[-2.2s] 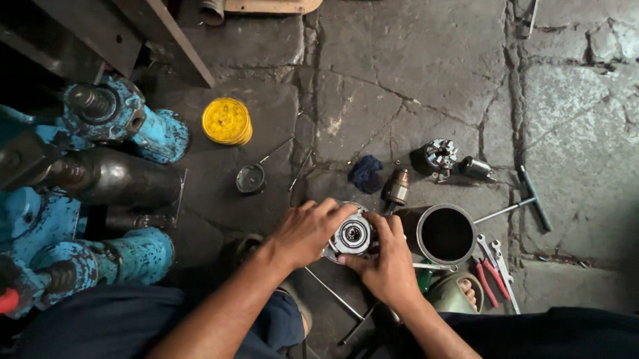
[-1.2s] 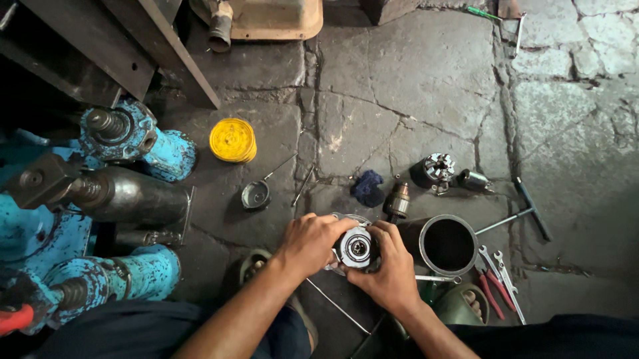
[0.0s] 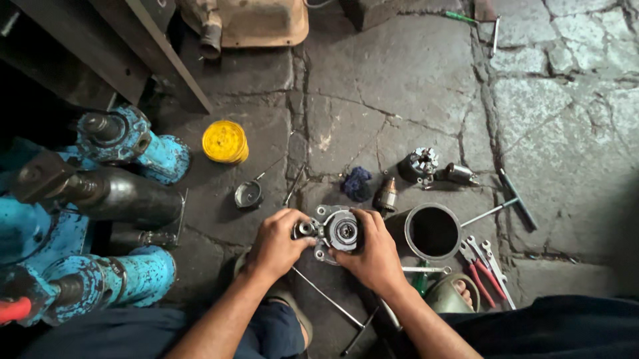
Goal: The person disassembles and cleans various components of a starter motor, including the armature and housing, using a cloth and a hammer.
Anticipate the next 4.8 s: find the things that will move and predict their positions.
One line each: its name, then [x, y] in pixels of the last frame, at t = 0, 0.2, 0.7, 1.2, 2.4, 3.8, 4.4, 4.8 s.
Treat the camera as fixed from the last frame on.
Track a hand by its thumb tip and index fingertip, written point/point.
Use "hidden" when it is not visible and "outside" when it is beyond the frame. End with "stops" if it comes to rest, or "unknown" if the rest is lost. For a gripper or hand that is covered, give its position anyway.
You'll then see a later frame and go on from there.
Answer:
left hand: [314, 241]/[306, 221] [313, 240]/[307, 222] [314, 237]/[307, 220] [312, 237]/[304, 219] [338, 230]/[334, 211] [323, 241]/[325, 220] [322, 242]/[324, 210] [329, 247]/[338, 204]
right hand: [333, 253]/[355, 208] [332, 253]/[356, 213] [332, 251]/[356, 211] [335, 253]/[353, 209] [340, 260]/[365, 190] [356, 239]/[373, 194] [325, 237]/[364, 189] [339, 259]/[361, 211]

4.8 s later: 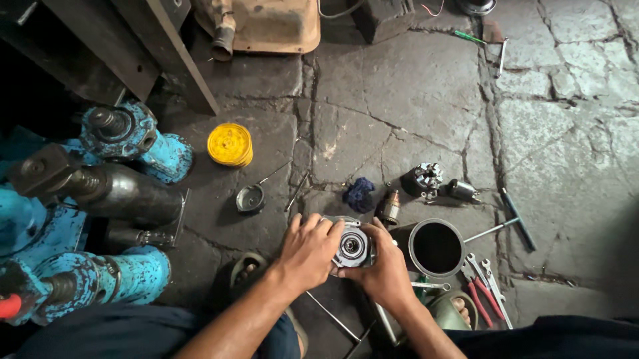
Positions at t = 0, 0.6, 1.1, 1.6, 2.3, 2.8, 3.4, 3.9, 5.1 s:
starter drive gear assembly with pinion: [351, 245] [352, 248] [350, 245] [352, 243] [362, 276] [370, 277] [405, 254] [402, 255] [419, 284]
solenoid plunger with fork lever: [319, 245] [318, 245] [317, 245] [309, 238] [314, 247] [316, 242] [327, 237] [340, 243] [329, 251]
left hand: [330, 261]/[342, 218] [333, 258]/[337, 229] [300, 239]/[303, 241] [308, 244]/[312, 225] [335, 262]/[324, 232] [333, 255]/[325, 229] [341, 247]/[329, 231] [333, 253]/[333, 230] [409, 269]/[422, 263]
right hand: [340, 274]/[365, 226] [342, 270]/[362, 230] [339, 267]/[360, 229] [341, 266]/[366, 227] [387, 247]/[375, 250] [396, 247]/[382, 248] [447, 236]/[428, 234] [442, 239]/[422, 236] [460, 248]/[426, 249]

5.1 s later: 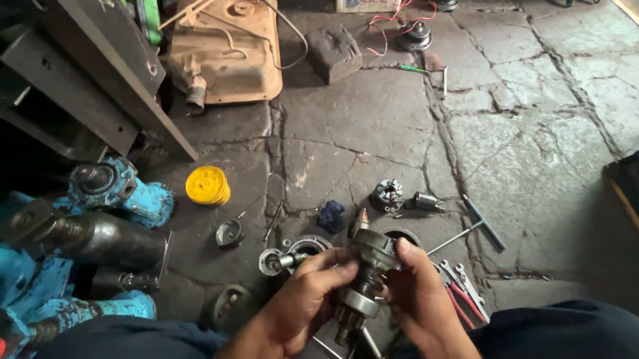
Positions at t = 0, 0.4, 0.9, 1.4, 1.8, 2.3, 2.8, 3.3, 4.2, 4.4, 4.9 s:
starter drive gear assembly with pinion: [365, 279] [367, 292] [349, 284] [349, 268] [354, 274] [346, 272] [337, 282] [373, 319] [310, 282] [299, 275] [299, 279]
left hand: [352, 265]/[367, 260] [366, 292]/[346, 254] [365, 310]/[319, 265] [356, 307]/[296, 233] [327, 278]/[305, 228] [320, 272]/[308, 226] [351, 317]/[313, 228] [390, 355]/[359, 268] [314, 294]/[296, 237] [236, 254]/[293, 251] [240, 253]/[275, 242]
right hand: [405, 245]/[378, 252] [400, 254]/[361, 259] [392, 287]/[356, 251] [385, 297]/[367, 285] [351, 312]/[380, 287] [381, 284]/[348, 290] [356, 311]/[375, 281] [358, 312]/[360, 283] [369, 299]/[336, 280] [329, 320]/[338, 292] [340, 293]/[318, 308]

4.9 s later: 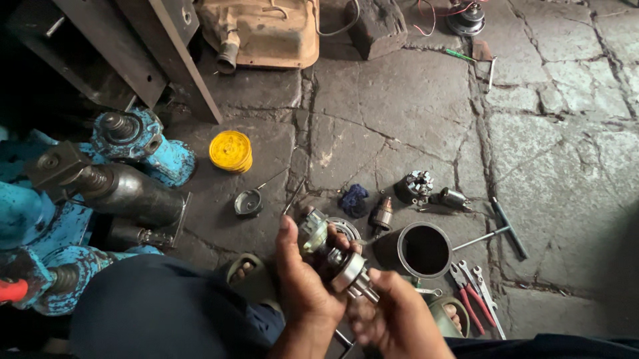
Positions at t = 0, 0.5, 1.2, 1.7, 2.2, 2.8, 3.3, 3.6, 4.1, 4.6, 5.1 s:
starter drive gear assembly with pinion: [334, 255] [333, 255] [332, 254] [333, 256] [335, 255] [301, 243] [311, 245] [322, 249] [327, 251] [325, 253] [332, 253]
left hand: [280, 222]/[313, 215] [281, 221]/[311, 209] [278, 221]/[326, 232] [276, 225]/[327, 234] [277, 219]/[320, 225] [242, 218]/[288, 220] [256, 217]/[304, 221] [272, 217]/[299, 206] [281, 217]/[306, 208] [279, 220]/[302, 210] [289, 220]/[311, 211]
right hand: [374, 275]/[349, 287] [353, 302]/[367, 277] [416, 293]/[428, 262] [380, 300]/[407, 255] [368, 310]/[396, 263] [377, 308]/[401, 276] [359, 309]/[372, 273] [349, 288]/[352, 263] [356, 292]/[356, 275] [358, 274]/[341, 280] [356, 285]/[364, 266]

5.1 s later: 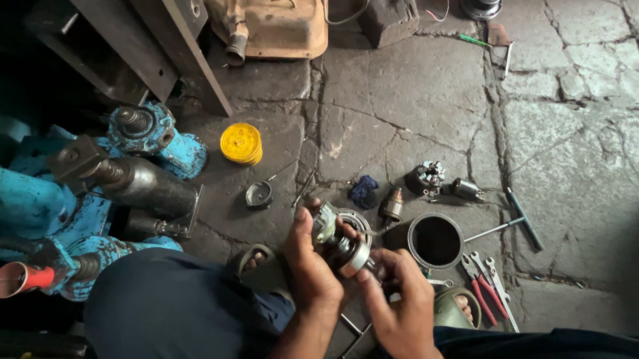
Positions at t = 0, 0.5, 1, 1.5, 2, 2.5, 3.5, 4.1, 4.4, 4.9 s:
starter drive gear assembly with pinion: [341, 244] [346, 241] [406, 244] [422, 264] [425, 257] [412, 260] [399, 269] [414, 284] [411, 267] [408, 247]
left hand: [299, 212]/[321, 202] [302, 211]/[324, 202] [366, 235]/[392, 212] [410, 282]/[420, 282] [385, 270]/[424, 278] [414, 293]/[411, 271] [381, 289]/[376, 254] [397, 324]/[402, 262] [400, 296]/[400, 257] [381, 263]/[376, 220]
right hand: [366, 277]/[374, 258] [378, 269]/[374, 252] [453, 243]/[442, 225] [455, 240]/[452, 217] [457, 250]/[443, 208] [435, 258]/[430, 218] [438, 256]/[445, 233] [451, 282]/[454, 253] [440, 273]/[419, 222] [437, 253]/[438, 230]

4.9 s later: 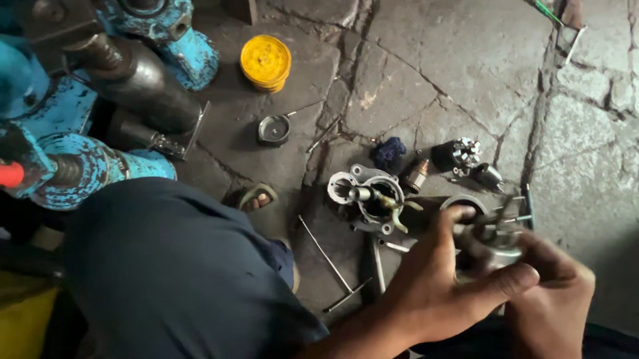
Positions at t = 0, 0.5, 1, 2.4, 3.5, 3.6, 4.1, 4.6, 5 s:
starter drive gear assembly with pinion: [493, 254] [449, 268] [442, 259] [440, 301] hidden hidden [406, 202] [380, 234] [367, 217]
solenoid plunger with fork lever: [374, 197] [374, 197] [406, 202] hidden hidden hidden hidden hidden hidden
aluminium starter nose housing: [371, 198] [371, 198] [371, 198] [371, 198] [379, 108] [371, 101] [365, 106] stops
left hand: [523, 283]/[474, 218] [473, 253]/[462, 251] [458, 237]/[454, 238] [441, 277]/[443, 292] [379, 183]/[395, 194] [371, 170]/[388, 180] [352, 147]/[373, 154] [357, 190]/[380, 200] [343, 175]/[365, 182]
right hand: [507, 264]/[508, 239] [440, 234]/[434, 199] [440, 213]/[440, 206] [488, 239]/[499, 239] [373, 89]/[378, 97] [365, 86]/[375, 96] [449, 56]/outside [491, 245]/[511, 198] [454, 270]/[490, 224]

